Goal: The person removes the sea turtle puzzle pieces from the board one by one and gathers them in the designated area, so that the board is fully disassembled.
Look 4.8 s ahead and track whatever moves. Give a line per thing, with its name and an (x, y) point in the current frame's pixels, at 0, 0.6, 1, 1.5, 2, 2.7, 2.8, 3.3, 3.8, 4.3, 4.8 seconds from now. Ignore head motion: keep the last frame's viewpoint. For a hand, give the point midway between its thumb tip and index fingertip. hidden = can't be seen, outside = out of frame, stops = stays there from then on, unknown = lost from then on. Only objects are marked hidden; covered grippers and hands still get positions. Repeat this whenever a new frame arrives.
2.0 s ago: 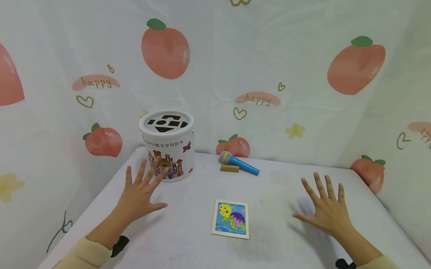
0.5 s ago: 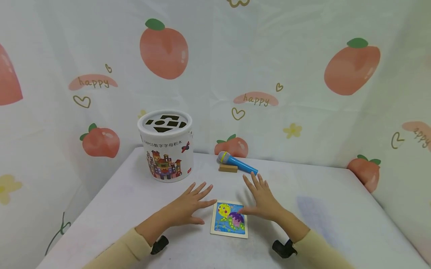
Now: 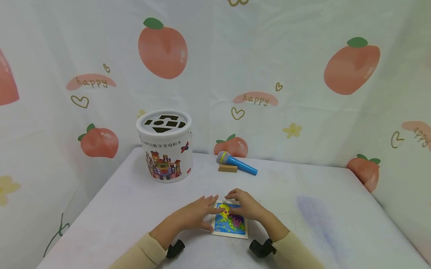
blue corner puzzle piece with yellow turtle head: (223, 208) (223, 208) (223, 208) (223, 208) (223, 208) (221, 207) (222, 207) (221, 206) (239, 199) (255, 203) (257, 208)
right hand: (224, 206) (220, 208) (220, 208) (220, 208) (220, 206) (220, 205) (220, 205) (219, 205) (237, 197) (253, 202) (256, 207)

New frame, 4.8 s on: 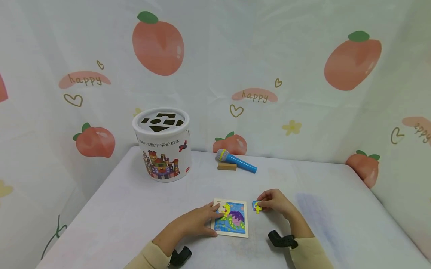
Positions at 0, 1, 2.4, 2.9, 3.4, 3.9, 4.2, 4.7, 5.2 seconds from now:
right hand: (256, 205) (256, 207) (227, 207) (226, 207) (225, 207) (226, 206) (228, 205) (229, 205) (231, 204)

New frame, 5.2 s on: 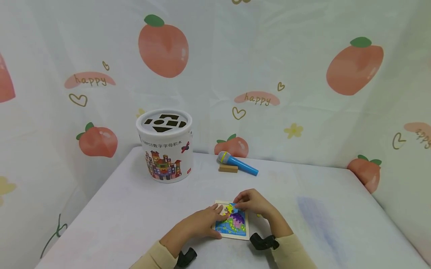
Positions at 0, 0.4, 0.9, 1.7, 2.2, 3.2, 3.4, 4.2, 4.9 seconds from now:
blue and yellow edge puzzle piece: (232, 208) (244, 206) (257, 207) (270, 209) (269, 210) (269, 210) (269, 209) (269, 210) hidden
right hand: (232, 206) (243, 204) (257, 206) (271, 208) (271, 210) (270, 215) (270, 215) (272, 212) (243, 207)

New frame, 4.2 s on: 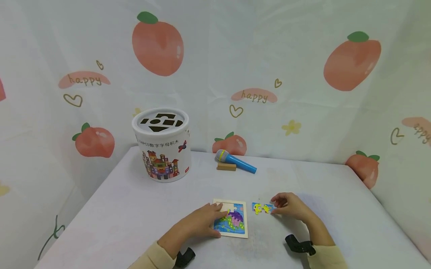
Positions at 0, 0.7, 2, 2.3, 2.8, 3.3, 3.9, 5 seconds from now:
left hand: (225, 228) (233, 230) stops
right hand: (270, 210) (241, 205) (234, 209) (234, 208) (235, 208) (236, 208) (235, 205) (244, 204)

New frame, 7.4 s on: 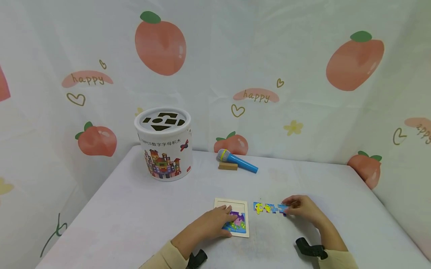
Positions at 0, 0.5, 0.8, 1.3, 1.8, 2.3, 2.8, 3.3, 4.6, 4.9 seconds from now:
right hand: (283, 210) (282, 214) (281, 214) (282, 214) (280, 209) (253, 201) (224, 209) (221, 215) stops

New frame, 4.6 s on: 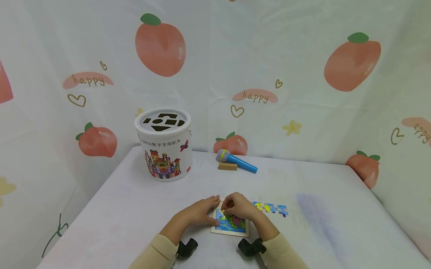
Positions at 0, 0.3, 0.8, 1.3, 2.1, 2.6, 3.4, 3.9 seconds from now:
blue edge puzzle piece with turtle flipper: (221, 214) (221, 214) (221, 213) (222, 213) (240, 217) (253, 218) (258, 220) (259, 219)
right hand: (220, 213) (220, 213) (220, 213) (221, 212) (241, 216) (253, 218) (258, 220) (261, 223)

